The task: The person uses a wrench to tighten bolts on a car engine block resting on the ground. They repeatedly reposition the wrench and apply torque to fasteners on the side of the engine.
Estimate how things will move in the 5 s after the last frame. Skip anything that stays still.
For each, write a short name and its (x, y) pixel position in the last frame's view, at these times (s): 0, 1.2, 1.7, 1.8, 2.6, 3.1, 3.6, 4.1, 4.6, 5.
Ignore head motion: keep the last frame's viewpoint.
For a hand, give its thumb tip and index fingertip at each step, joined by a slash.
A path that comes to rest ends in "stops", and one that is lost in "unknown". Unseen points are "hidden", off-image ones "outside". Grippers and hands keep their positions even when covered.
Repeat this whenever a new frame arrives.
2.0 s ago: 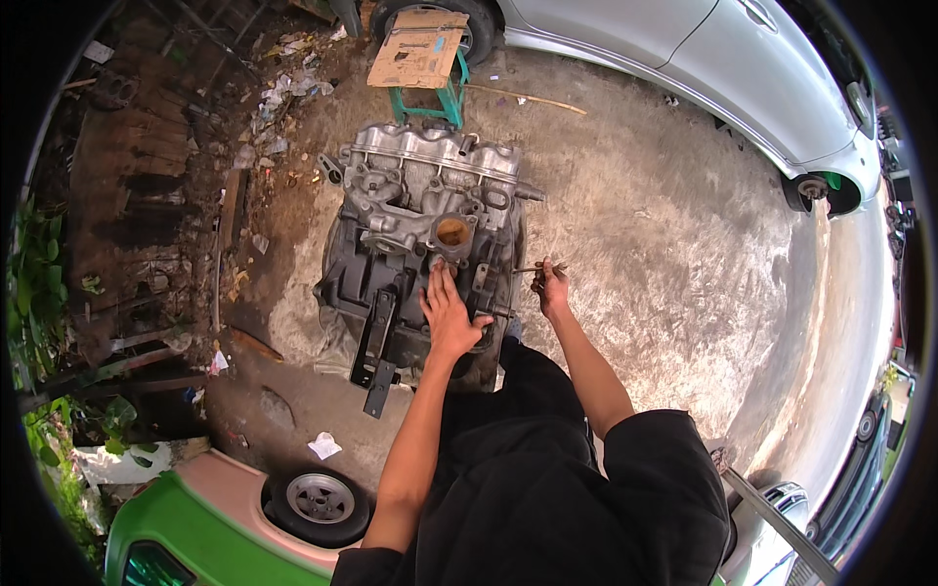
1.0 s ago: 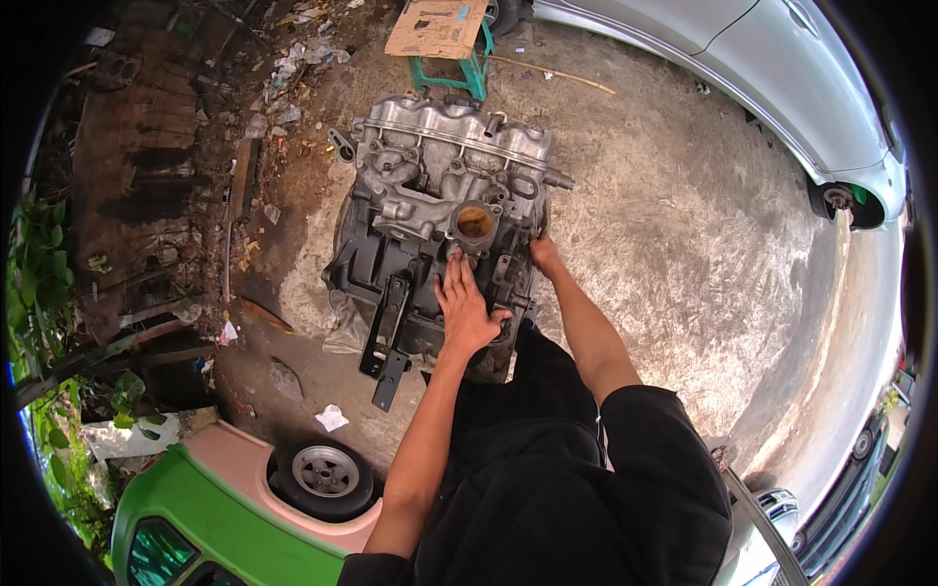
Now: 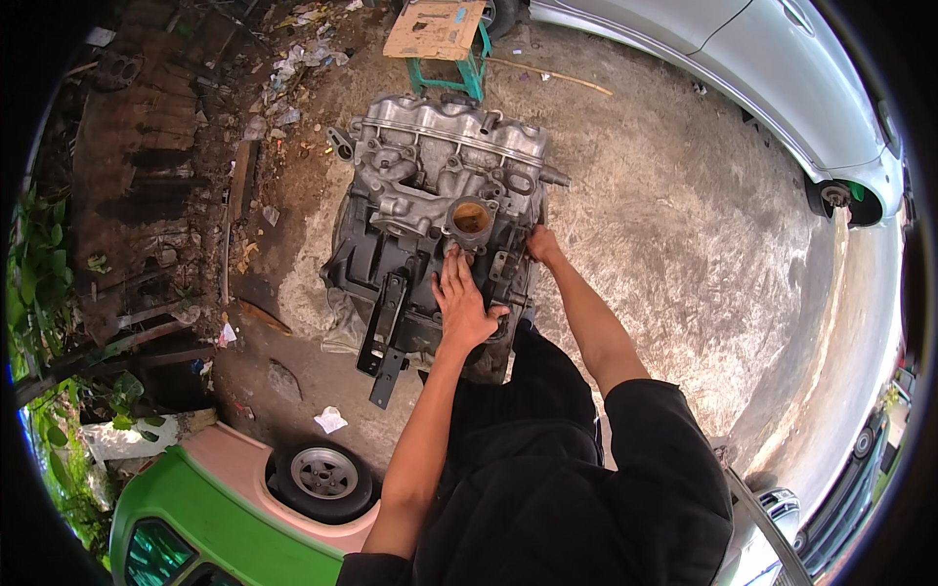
metal wrenches: (531, 243) (535, 242) (539, 283) (546, 277) (538, 248) (535, 236) (532, 237) (523, 277) (556, 271) (556, 260)
right hand: (525, 229)/(530, 240) (528, 238)/(537, 245) (534, 279)/(538, 280) (547, 269)/(548, 274) (535, 233)/(537, 247) (526, 229)/(531, 239) (527, 229)/(528, 237) (515, 276)/(524, 271) (552, 271)/(555, 266) (557, 251)/(554, 261)

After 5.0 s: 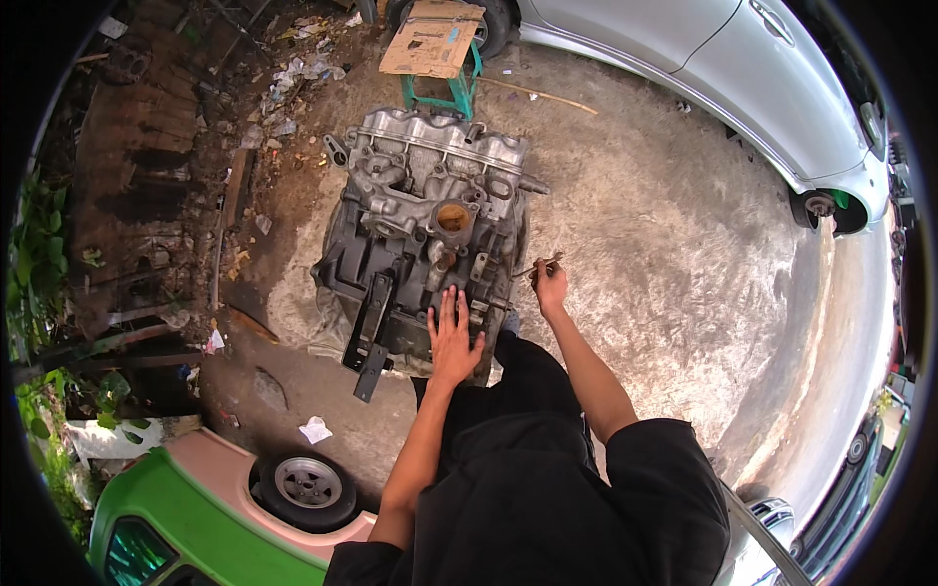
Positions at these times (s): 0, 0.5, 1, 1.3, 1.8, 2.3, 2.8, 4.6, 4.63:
metal wrenches: (538, 268) (517, 260) (511, 256) (514, 253) (509, 288) (535, 279) (536, 270) (516, 290) (517, 289)
right hand: (538, 260)/(536, 269) (511, 248)/(516, 258) (508, 245)/(507, 252) (505, 255)/(510, 261) (503, 288)/(509, 283) (524, 278)/(533, 274) (536, 259)/(533, 267) (509, 291)/(514, 285) (511, 289)/(517, 284)

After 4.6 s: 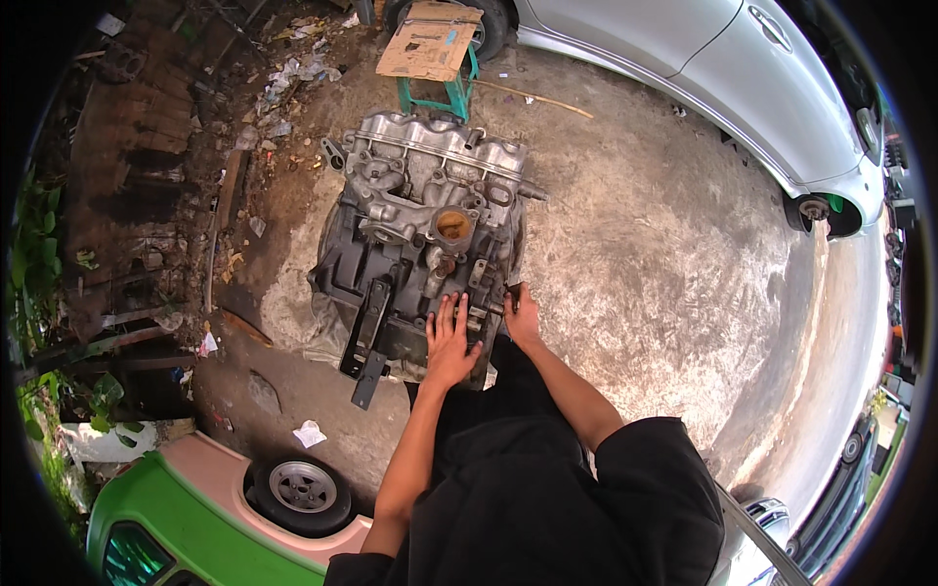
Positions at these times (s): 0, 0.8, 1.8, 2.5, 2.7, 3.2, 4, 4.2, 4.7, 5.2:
metal wrenches: (513, 294) (520, 275) (516, 261) (524, 290) (538, 280) (515, 274) (511, 259) (514, 255) (510, 296) (531, 283)
right hand: (508, 294)/(513, 289) (521, 259)/(516, 273) (507, 259)/(517, 258) (519, 291)/(525, 287) (529, 278)/(532, 275) (517, 260)/(513, 270) (505, 255)/(510, 261) (502, 260)/(513, 259) (504, 298)/(510, 292) (523, 285)/(524, 282)

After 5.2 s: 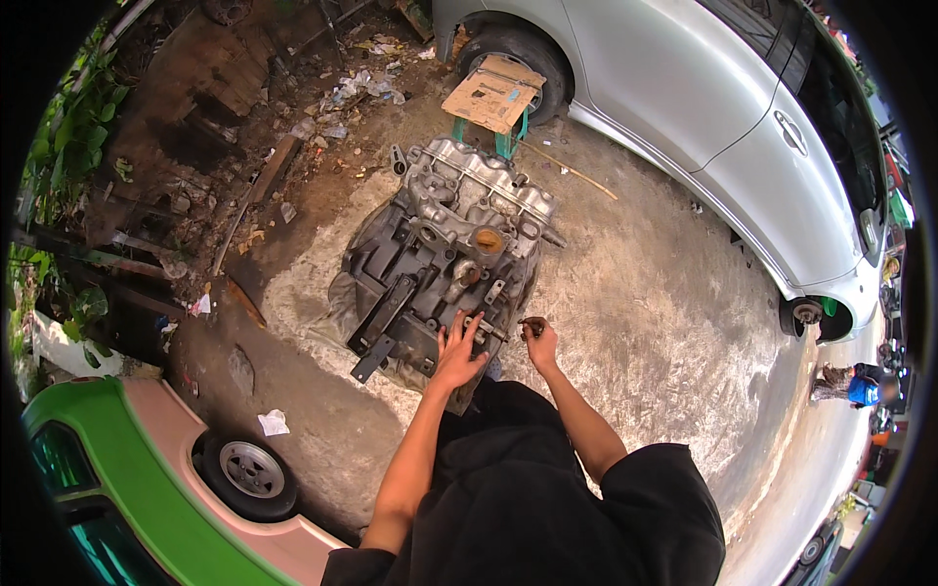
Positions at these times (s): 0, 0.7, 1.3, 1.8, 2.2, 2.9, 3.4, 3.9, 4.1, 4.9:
metal wrenches: (532, 324) (559, 319) (526, 305) (516, 308) (516, 307) (515, 307) (506, 321) (504, 323) (521, 314) (513, 308)
right hand: (524, 325)/(527, 322) (550, 319)/(549, 317) (523, 297)/(523, 295) (509, 297)/(509, 303) (511, 296)/(507, 303) (512, 296)/(505, 304) (503, 328)/(507, 313) (515, 336)/(502, 320) (516, 318)/(515, 306) (510, 298)/(508, 301)

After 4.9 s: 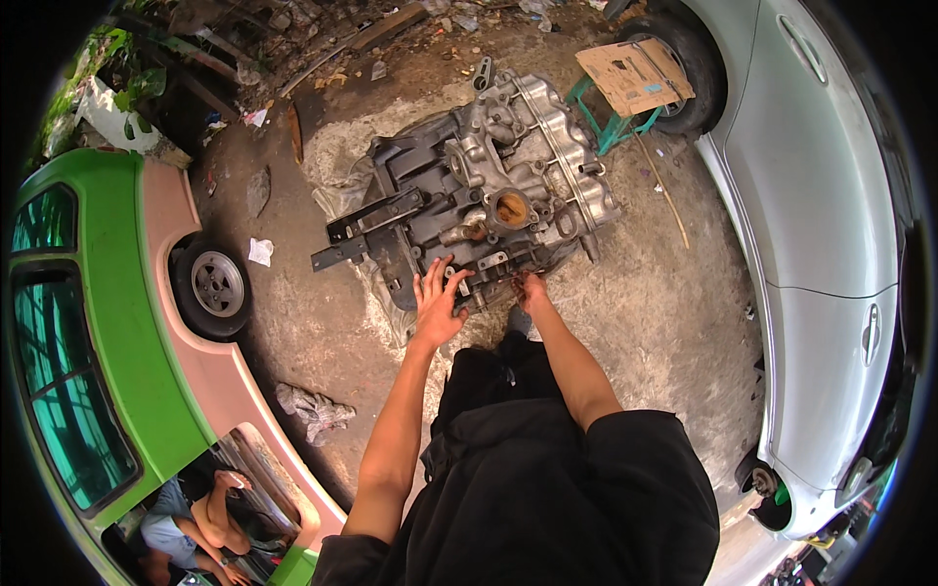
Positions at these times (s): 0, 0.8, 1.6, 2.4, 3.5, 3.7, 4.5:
metal wrenches: (520, 280) (525, 273) (490, 292) (520, 300) (523, 285) (523, 285) (504, 287)
right hand: (524, 269)/(520, 271) (516, 269)/(524, 268) (483, 297)/(494, 294) (526, 293)/(527, 295) (521, 279)/(527, 281) (518, 275)/(520, 278) (498, 284)/(509, 285)

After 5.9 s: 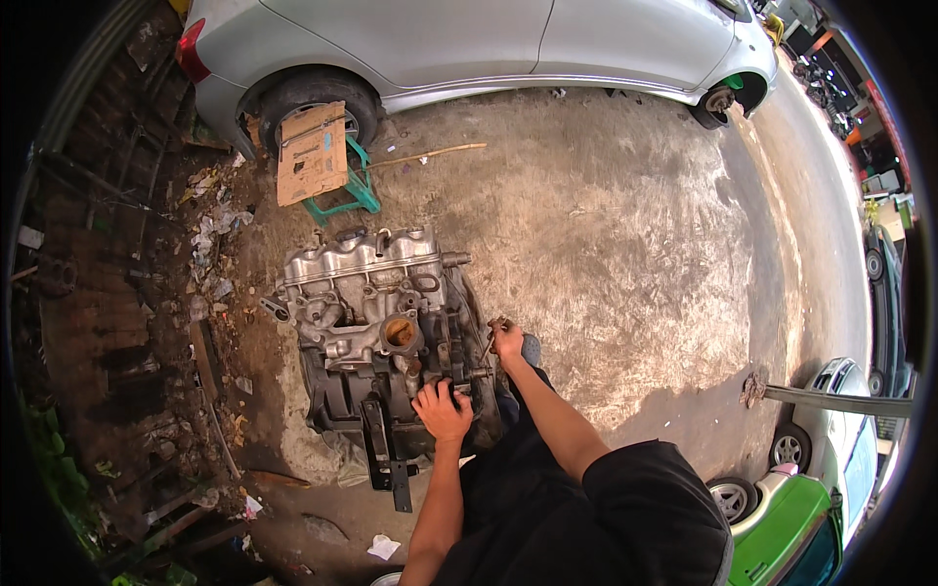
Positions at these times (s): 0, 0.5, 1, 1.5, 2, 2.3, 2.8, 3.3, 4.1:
metal wrenches: (494, 334) (489, 329) (505, 318) (506, 327) (486, 326) (483, 321) (477, 323) stops
right hand: (492, 323)/(491, 325) (480, 330)/(484, 324) (504, 318)/(493, 321) (500, 333)/(498, 335) (477, 334)/(484, 331) (470, 332)/(479, 324) (463, 337)/(475, 316) (464, 339)/(474, 314) (461, 341)/(468, 334)

